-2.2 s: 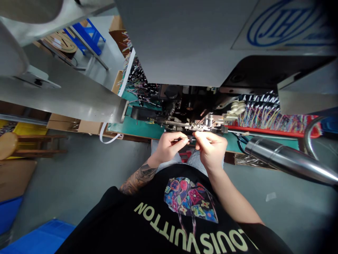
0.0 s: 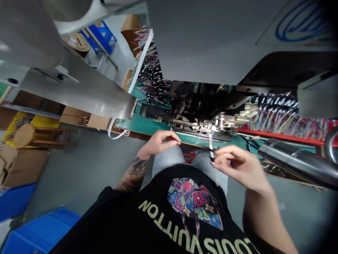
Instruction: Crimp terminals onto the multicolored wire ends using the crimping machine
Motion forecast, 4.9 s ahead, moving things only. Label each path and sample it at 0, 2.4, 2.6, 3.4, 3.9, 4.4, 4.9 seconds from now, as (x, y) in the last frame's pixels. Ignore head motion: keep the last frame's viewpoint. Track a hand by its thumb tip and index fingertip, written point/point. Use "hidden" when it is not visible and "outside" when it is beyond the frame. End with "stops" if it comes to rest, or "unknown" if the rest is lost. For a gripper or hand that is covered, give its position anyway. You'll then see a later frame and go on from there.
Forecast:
black cable with multicolored wire ends: hidden (203, 148) (202, 145) (198, 143) (200, 147) (200, 142) (199, 139)
left hand: (177, 144)/(178, 144) (197, 147)/(197, 149) (198, 145)/(198, 150) (197, 149)/(192, 143) (199, 153)/(190, 149) (196, 144)/(194, 147) (195, 140)/(193, 146)
right hand: (213, 162)/(218, 154) (210, 146)/(205, 147) (207, 140)/(200, 143) (205, 140)/(197, 141) (203, 144)/(200, 147) (206, 133)/(206, 153) (203, 127)/(200, 144)

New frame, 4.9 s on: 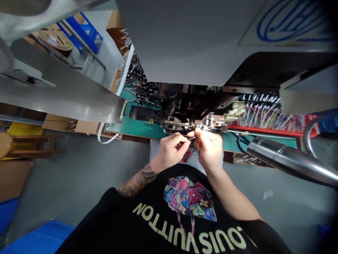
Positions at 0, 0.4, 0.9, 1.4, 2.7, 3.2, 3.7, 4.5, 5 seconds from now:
left hand: (189, 140)/(186, 146) (188, 140)/(188, 144) (190, 140)/(192, 143) (189, 139)/(190, 142) (190, 140)/(190, 144) (189, 138)/(191, 140) (189, 139)/(189, 142) (187, 138)/(187, 142) (191, 139)/(190, 144)

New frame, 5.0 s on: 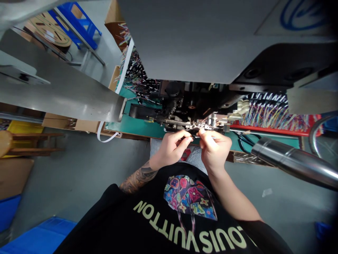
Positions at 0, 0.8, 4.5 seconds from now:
left hand: (192, 138)/(191, 143) (190, 137)/(192, 142) (187, 148)/(186, 152)
right hand: (199, 129)/(200, 145) (197, 131)/(197, 142) (215, 149)/(211, 145)

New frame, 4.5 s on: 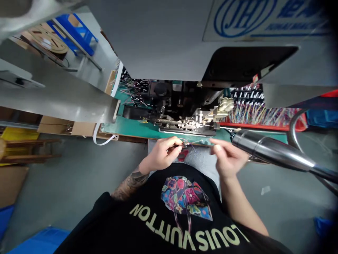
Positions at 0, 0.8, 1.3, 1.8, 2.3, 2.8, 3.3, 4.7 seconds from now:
black cable with multicolored wire ends: (194, 145) (188, 137) stops
left hand: (180, 146)/(180, 150) (182, 139)/(184, 142) (181, 137)/(182, 140) (180, 138)/(182, 140) (179, 135)/(181, 137) (180, 136)/(182, 138) (179, 136)/(182, 139) (180, 135)/(180, 142)
right hand: (206, 146)/(204, 142) (192, 127)/(187, 136) (189, 124)/(187, 138) (187, 127)/(186, 140) (189, 124)/(186, 136) (190, 125)/(189, 139) (188, 125)/(185, 133) (190, 125)/(188, 136)

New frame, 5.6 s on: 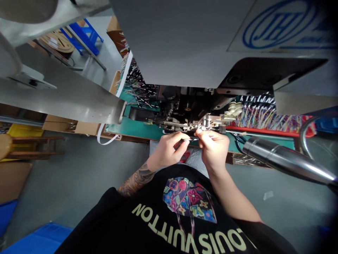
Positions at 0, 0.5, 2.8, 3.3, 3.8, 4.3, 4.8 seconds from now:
black cable with multicolored wire ends: hidden hidden hidden (131, 127) (132, 135) (183, 150) (188, 147)
left hand: (188, 141)/(190, 142) (187, 140)/(190, 140) (135, 115)/(135, 108) (128, 125)/(129, 120) (136, 136)/(138, 137) (179, 151)/(179, 154) (185, 148)/(186, 151)
right hand: (197, 128)/(200, 144) (197, 127)/(197, 138) unknown

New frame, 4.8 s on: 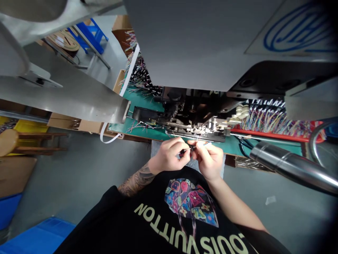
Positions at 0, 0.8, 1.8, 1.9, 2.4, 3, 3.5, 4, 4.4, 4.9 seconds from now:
black cable with multicolored wire ends: (191, 149) (195, 140) (194, 140) (195, 140) (194, 143) stops
left hand: (188, 149)/(189, 153) (192, 141)/(192, 143) (191, 140)/(189, 144) (191, 140)/(189, 145) (192, 143)/(188, 147) (193, 141)/(191, 145) (192, 142)/(190, 147) (191, 141)/(190, 145) (194, 145)/(186, 153) (197, 143)/(187, 150)
right hand: (197, 142)/(192, 155) (199, 131)/(200, 150) (200, 131)/(195, 141) (200, 131)/(196, 144) (200, 132)/(195, 147) (199, 130)/(198, 148) (199, 131)/(199, 147) (199, 129)/(196, 141) (198, 135)/(192, 142) (199, 131)/(196, 144)

